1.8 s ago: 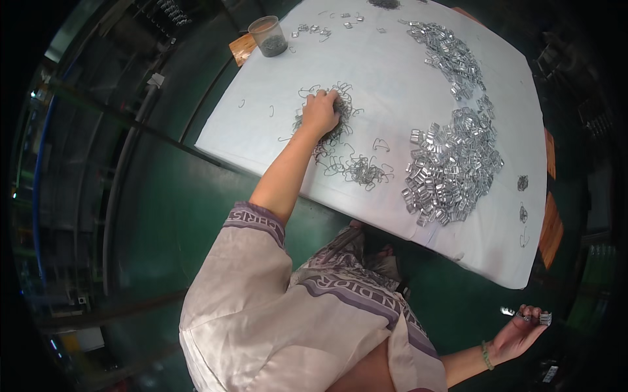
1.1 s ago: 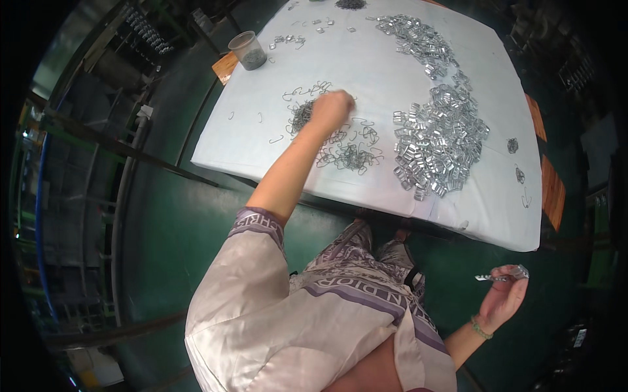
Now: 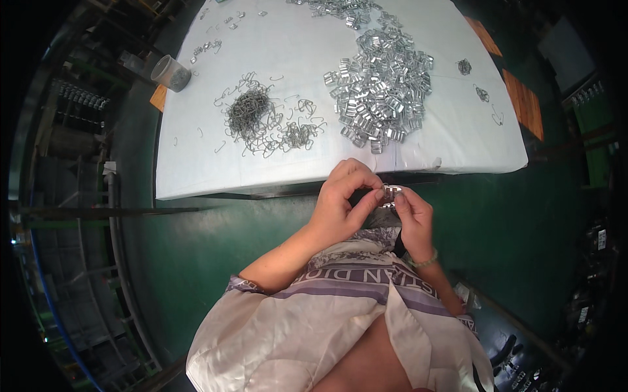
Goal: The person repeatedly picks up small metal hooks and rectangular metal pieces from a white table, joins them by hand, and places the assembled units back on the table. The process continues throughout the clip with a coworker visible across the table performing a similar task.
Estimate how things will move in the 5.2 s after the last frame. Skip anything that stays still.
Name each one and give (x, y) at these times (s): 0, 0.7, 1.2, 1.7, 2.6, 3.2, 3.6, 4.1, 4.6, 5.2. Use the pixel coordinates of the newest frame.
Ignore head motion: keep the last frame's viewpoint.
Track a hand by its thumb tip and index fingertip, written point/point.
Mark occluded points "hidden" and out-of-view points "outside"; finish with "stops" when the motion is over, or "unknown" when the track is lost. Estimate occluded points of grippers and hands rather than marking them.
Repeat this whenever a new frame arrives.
chain of linked metal pieces: (391, 196) (381, 202) (365, 210) (365, 198) (380, 204) (387, 207) (365, 213) (377, 207) (373, 207) (382, 200)
rectangular slotted metal piece: hidden hidden hidden (402, 134) (392, 185) (389, 195) (392, 193) (379, 205) (383, 207) (391, 199)
left hand: (378, 195)/(376, 190) (372, 193)/(373, 190) (356, 198)/(358, 197) (355, 194)/(355, 192) (368, 200)/(370, 199) (373, 204)/(374, 200) (376, 208)/(376, 203) (374, 216)/(373, 212) (300, 108)/(300, 108) (299, 119)/(298, 115)
right hand: (396, 196)/(384, 188) (395, 199)/(383, 192) (415, 147)/(417, 141) (398, 139)/(402, 126) (400, 189)/(401, 176) (398, 204)/(400, 190) (399, 203)/(402, 191) (392, 210)/(388, 207) (393, 209)/(393, 205) (396, 206)/(397, 194)

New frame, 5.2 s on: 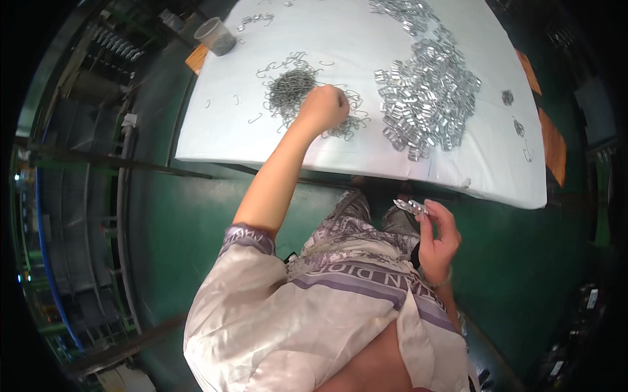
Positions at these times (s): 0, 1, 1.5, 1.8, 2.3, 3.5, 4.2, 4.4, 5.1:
chain of linked metal pieces: (411, 207) (404, 215) (393, 204) (390, 193) (407, 213) (412, 207) (398, 204) (411, 212) (406, 203)
rectangular slotted metal piece: hidden hidden (425, 145) (448, 150) (419, 192) (420, 192) (424, 212) (431, 209) (428, 204)
left hand: (341, 108)/(340, 104) (402, 206)/(405, 203) (386, 195)/(390, 194) (382, 188)/(384, 186) (402, 207)/(402, 204) (407, 204)/(407, 201) (268, 121)/(270, 120) (240, 114)/(241, 114) (242, 94)/(243, 95)
right hand: (424, 215)/(427, 204) (425, 205)/(431, 191) (420, 144)/(427, 141) (440, 154)/(443, 147) (428, 199)/(431, 187) (425, 204)/(437, 193) (426, 217)/(434, 210) (433, 216)/(440, 206) (433, 213)/(439, 202)

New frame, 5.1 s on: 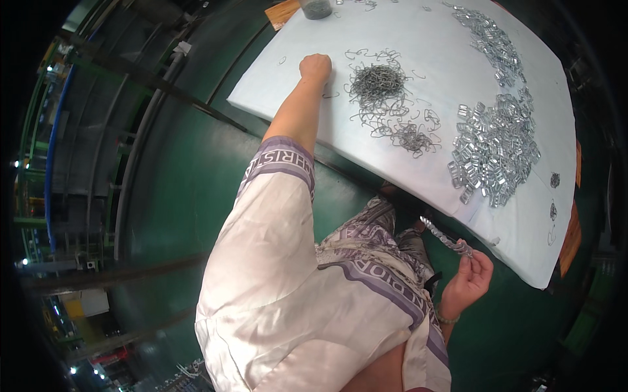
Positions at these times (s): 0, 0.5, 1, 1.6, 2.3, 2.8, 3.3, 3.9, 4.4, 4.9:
chain of linked metal pieces: (446, 239) (450, 241) (450, 250) (455, 245) (457, 251) (453, 248) (455, 235) (454, 242) (444, 238) (454, 244)
rectangular slotted metal piece: hidden hidden hidden hidden (493, 201) (503, 210) (466, 224) (460, 238) (458, 244) (459, 243)
left hand: (322, 65)/(322, 66) (446, 190)/(445, 188) (451, 240)/(452, 236) (456, 242)/(459, 240) (449, 245)/(452, 244) (447, 246)/(448, 243) (453, 230)/(452, 225) (444, 240)/(444, 236) (412, 120)/(410, 117) (431, 127)/(429, 127)
right hand: (465, 258)/(474, 251) (462, 254)/(473, 247) (457, 256)/(466, 249) (457, 254)/(463, 248) (486, 203)/(495, 199) (500, 211)/(502, 205) (466, 233)/(471, 232) (459, 243)/(466, 242) (458, 251)/(465, 248) (459, 251)/(465, 249)

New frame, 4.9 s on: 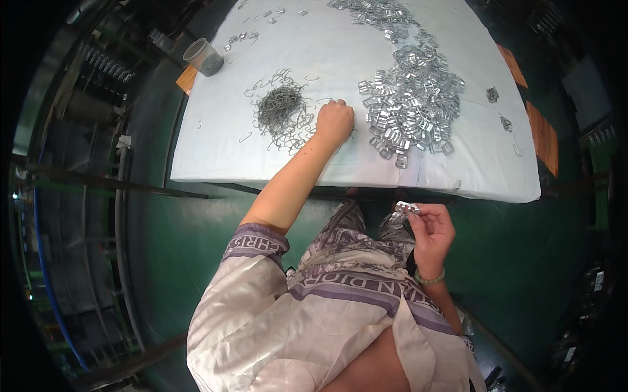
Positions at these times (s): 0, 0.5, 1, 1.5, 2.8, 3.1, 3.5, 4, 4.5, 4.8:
chain of linked metal pieces: (403, 211) (400, 207) (401, 207) (405, 208) (405, 216) (407, 217) (408, 222) (409, 214) (401, 217) (400, 214)
rectangular slotted metal piece: (446, 148) (446, 148) (446, 148) (446, 148) (449, 160) (426, 211) (421, 212) (416, 207) (416, 213) (416, 212)
left hand: (344, 117)/(343, 118) (347, 118)/(346, 120) (397, 195)/(395, 192) (399, 199)/(399, 195) (395, 208)/(399, 205) (400, 209)/(403, 205) (401, 218)/(404, 213) (400, 219)/(402, 212) (339, 153)/(344, 146) (321, 120)/(323, 119)
right hand: (411, 214)/(417, 209) (413, 212)/(417, 207) (409, 209)/(413, 206) (410, 211)/(414, 206) (455, 157)/(449, 158) (432, 197)/(425, 199) (420, 209)/(415, 197) (423, 212)/(429, 183) (418, 220)/(429, 197) (420, 219)/(430, 197)

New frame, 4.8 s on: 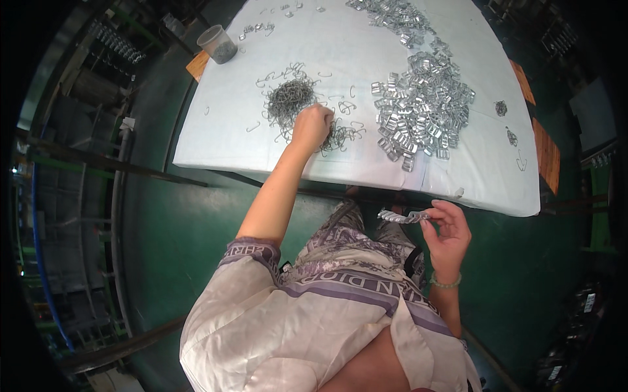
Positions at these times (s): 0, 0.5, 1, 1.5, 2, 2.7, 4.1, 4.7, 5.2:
left hand: (329, 117)/(331, 117) (348, 104)/(344, 104) (346, 102)/(340, 102) (363, 140)/(362, 140) (402, 205)/(400, 201) (404, 209)/(407, 204) (398, 204)/(397, 202) (398, 215)/(397, 211) (399, 218)/(398, 212)
right hand: (422, 223)/(434, 202) (426, 224)/(438, 204) (420, 218)/(430, 199) (419, 215)/(429, 199) (418, 215)/(429, 200) (413, 217)/(424, 201) (417, 202)/(417, 209) (416, 208)/(419, 200) (415, 212)/(414, 204)

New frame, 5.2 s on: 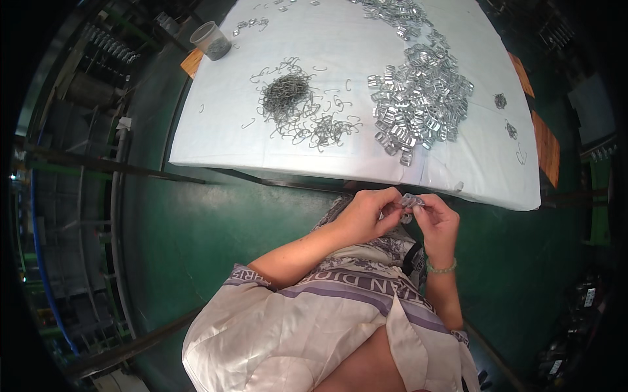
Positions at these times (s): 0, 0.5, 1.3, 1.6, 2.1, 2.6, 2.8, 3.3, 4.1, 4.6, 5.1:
chain of linked metal pieces: (407, 210) (413, 209) (408, 214) (409, 210) (407, 212) (412, 207) (412, 206) (405, 207) (407, 202) (415, 196) (407, 206)
rectangular slotted metal piece: (410, 201) (420, 201) (426, 203) (425, 202) (422, 201) (417, 200) (415, 201) hidden hidden hidden hidden
rectangular slotted metal piece: (406, 158) (406, 158) (406, 158) (406, 158) (406, 158) (406, 158) (406, 158) (406, 158) (423, 169) (417, 181) (414, 188)
left hand: (399, 214)/(398, 207) (392, 202)/(392, 197) (320, 130)/(327, 128) (357, 152)/(356, 151) (373, 157)/(371, 156) (403, 195)/(403, 191) (404, 200)/(405, 194) (396, 202)/(401, 198) (397, 196)/(399, 192) (403, 194)/(404, 190) (398, 198)/(400, 193)
right hand: (414, 208)/(414, 199) (426, 207)/(423, 200) (432, 209)/(428, 202) (430, 208)/(427, 201) (426, 207)/(424, 200) (420, 208)/(421, 201) (417, 209)/(418, 201) (415, 205)/(415, 195) (431, 164)/(424, 170) (425, 185)/(423, 183) (422, 189)/(421, 187)

